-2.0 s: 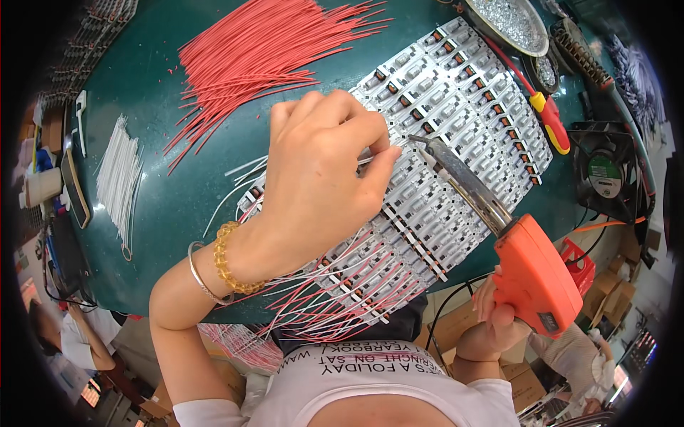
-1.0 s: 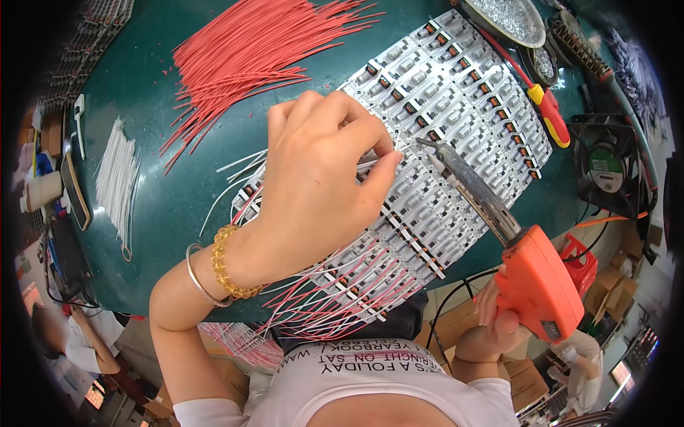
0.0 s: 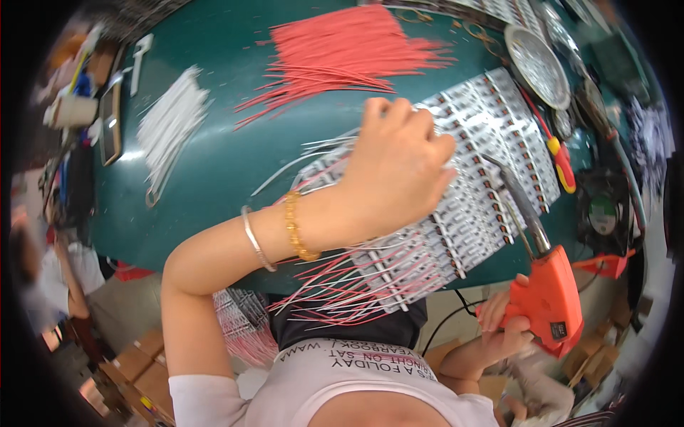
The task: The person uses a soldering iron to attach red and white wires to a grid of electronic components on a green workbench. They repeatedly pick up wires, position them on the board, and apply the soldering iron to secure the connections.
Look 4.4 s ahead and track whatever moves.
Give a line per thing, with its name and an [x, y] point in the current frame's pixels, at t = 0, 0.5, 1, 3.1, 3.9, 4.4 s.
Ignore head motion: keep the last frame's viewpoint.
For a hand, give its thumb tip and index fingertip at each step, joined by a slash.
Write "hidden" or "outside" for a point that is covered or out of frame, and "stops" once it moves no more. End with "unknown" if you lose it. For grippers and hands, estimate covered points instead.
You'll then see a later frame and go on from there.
orange soldering gun: [549, 273] [553, 278] [516, 288] [517, 306] [526, 316] [509, 315]
small bunch of white wires: hidden hidden hidden [441, 199] [455, 207] [444, 214]
left hand: [442, 168]/[438, 159] [184, 110]/[179, 108] [158, 88]/[158, 85] [442, 198]/[438, 204] [446, 208]/[443, 211] [443, 215]/[438, 219]
right hand: [522, 330]/[521, 271] [528, 324]/[523, 276] [498, 337]/[494, 288] [493, 346]/[482, 322] [490, 359]/[498, 304] [482, 351]/[470, 341]

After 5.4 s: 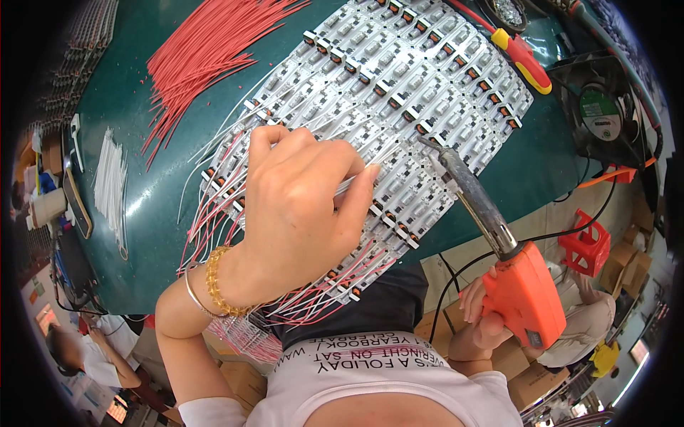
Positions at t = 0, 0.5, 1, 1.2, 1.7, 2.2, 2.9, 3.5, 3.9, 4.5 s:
orange soldering gun: [520, 269] [518, 276] [517, 278] [511, 275] [523, 276] [526, 285] [521, 288] [511, 293] [514, 299] [465, 276]
small bunch of white wires: [361, 173] [372, 181] [374, 178] [375, 178] [378, 172] [400, 179] [403, 180] [414, 192] [410, 192] [357, 169]
left hand: [364, 173]/[353, 181] [374, 181]/[367, 186] [375, 179]/[369, 186] [373, 179]/[367, 185] [375, 173]/[372, 178] [398, 181]/[387, 194] [396, 182]/[389, 195] [403, 192]/[400, 200] [401, 192]/[398, 200] [348, 174]/[343, 174]
right hand: [488, 333]/[486, 260] [492, 335]/[481, 298] [485, 328]/[472, 314] [481, 326]/[470, 311] [486, 335]/[494, 268] [494, 340]/[495, 272] [487, 343]/[485, 290] [485, 343]/[473, 324] [480, 340]/[472, 324] [443, 329]/[476, 286]

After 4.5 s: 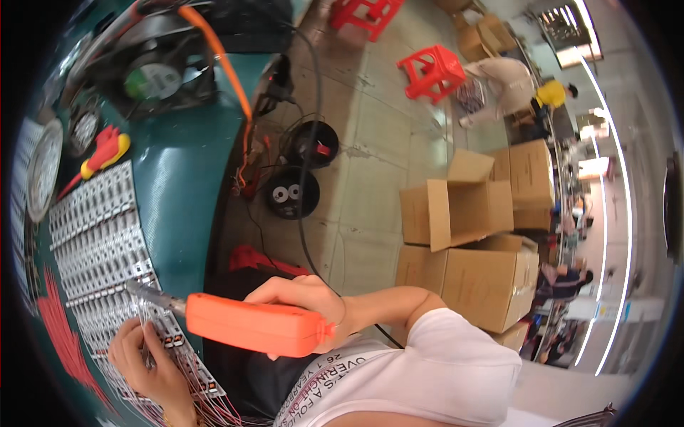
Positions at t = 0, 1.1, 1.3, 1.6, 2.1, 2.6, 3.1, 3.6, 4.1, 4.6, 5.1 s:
orange soldering gun: [222, 318] [326, 280] [334, 277] [346, 266] [323, 280] [265, 206] [253, 185] [242, 197] [162, 242] [135, 251] [129, 261]
small bunch of white wires: [143, 322] [173, 354] [176, 342] [172, 337] [171, 337] outside hidden hidden hidden hidden hidden
small bunch of red wires: hidden hidden hidden hidden hidden hidden [73, 346] hidden [90, 367] [102, 346] [100, 347]
left hand: [143, 331]/[141, 334] [172, 343]/[170, 352] [175, 337]/[173, 348] [174, 338]/[173, 351] [174, 337]/[172, 350] outside [78, 334]/[72, 333] unknown
right hand: [268, 358]/[243, 310] [351, 348]/[307, 295] [336, 329]/[349, 317] [345, 316]/[356, 313] [342, 346]/[315, 305] [316, 280]/[260, 229] [299, 267]/[245, 212] [287, 273]/[237, 223] [218, 347]/[183, 247] [172, 335]/[174, 257] [174, 345]/[169, 280]

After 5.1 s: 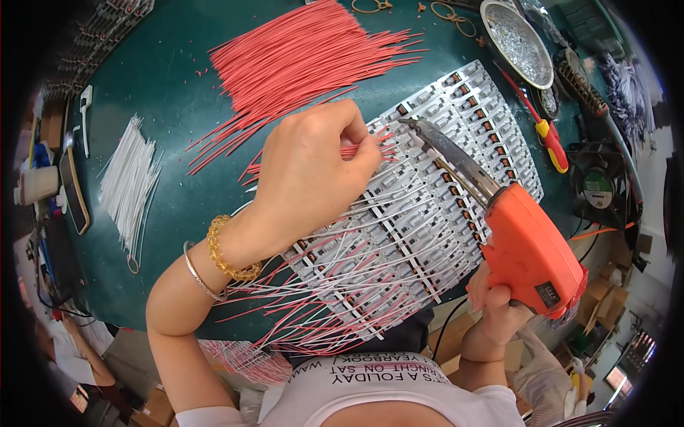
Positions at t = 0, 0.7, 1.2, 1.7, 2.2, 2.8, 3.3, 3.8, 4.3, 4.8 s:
orange soldering gun: [514, 217] [512, 223] [591, 138] [578, 238] [521, 241] [514, 229] [517, 232] [528, 245] [517, 249] [523, 256]
small bunch of red wires: [346, 152] [346, 151] [330, 150] [324, 157] [353, 178] [354, 173] [356, 171] [347, 176] [358, 180] [357, 180]
left hand: [369, 143]/[353, 147] [367, 140]/[350, 145] [362, 140]/[350, 142] [362, 141]/[348, 143] [376, 156]/[365, 159] [371, 154]/[363, 157] [371, 154]/[363, 157] [379, 158]/[376, 152] stops
right hand: [477, 291]/[490, 246] [476, 299]/[479, 265] [578, 187]/[570, 169] [568, 309]/[532, 240] [510, 314]/[499, 249] [494, 299]/[495, 258] [497, 300]/[499, 252] [508, 314]/[500, 253] [505, 319]/[496, 260] [497, 320]/[501, 262]

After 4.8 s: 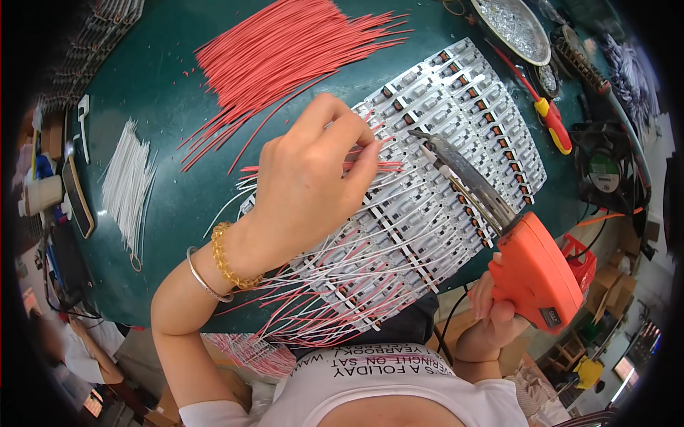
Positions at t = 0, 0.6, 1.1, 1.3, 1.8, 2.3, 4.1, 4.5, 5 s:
orange soldering gun: [526, 242] [528, 256] [514, 253] [527, 255] [533, 260] [521, 265] [509, 272] [526, 283] [504, 287]
small bunch of red wires: [346, 167] [356, 174] [360, 175] [361, 174] [363, 188] [369, 189] [376, 203] [358, 188] [366, 194]
left hand: [368, 148]/[362, 143] [375, 166]/[371, 161] [377, 161]/[369, 160] [378, 160]/[369, 159] [388, 173]/[384, 170] [386, 173]/[381, 173] [397, 183]/[389, 186] [394, 187]/[397, 190] [405, 194]/[407, 196]
right hand: [498, 310]/[503, 249] [509, 324]/[500, 256] [492, 314]/[491, 264] [510, 311]/[498, 259] [510, 322]/[501, 260] [500, 324]/[499, 267] [485, 330]/[498, 270] [503, 338]/[499, 275] [480, 337]/[475, 305]

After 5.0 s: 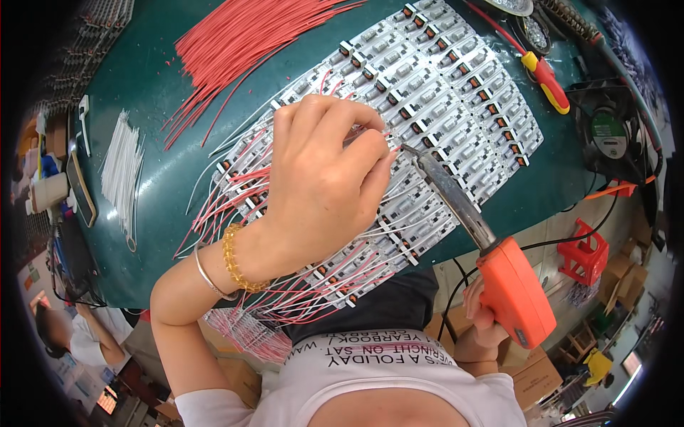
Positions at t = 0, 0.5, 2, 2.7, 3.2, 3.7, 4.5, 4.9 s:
orange soldering gun: [502, 265] [523, 256] [512, 271] [513, 272] [504, 266] [514, 270] [520, 272] [531, 280]
small bunch of red wires: [331, 158] [309, 163] [367, 187] [358, 180] [350, 182] [354, 183] [355, 182] [337, 186]
left hand: [376, 156]/[374, 157] [381, 151]/[378, 140] [383, 178]/[373, 188] [379, 179]/[375, 178] [374, 175]/[369, 177] stops
right hand: [474, 321]/[472, 286] [496, 320]/[498, 254] [486, 331]/[475, 310] [484, 323]/[475, 317] [480, 323]/[469, 284] [483, 331]/[474, 290] [486, 334]/[496, 270] [506, 336]/[496, 265]

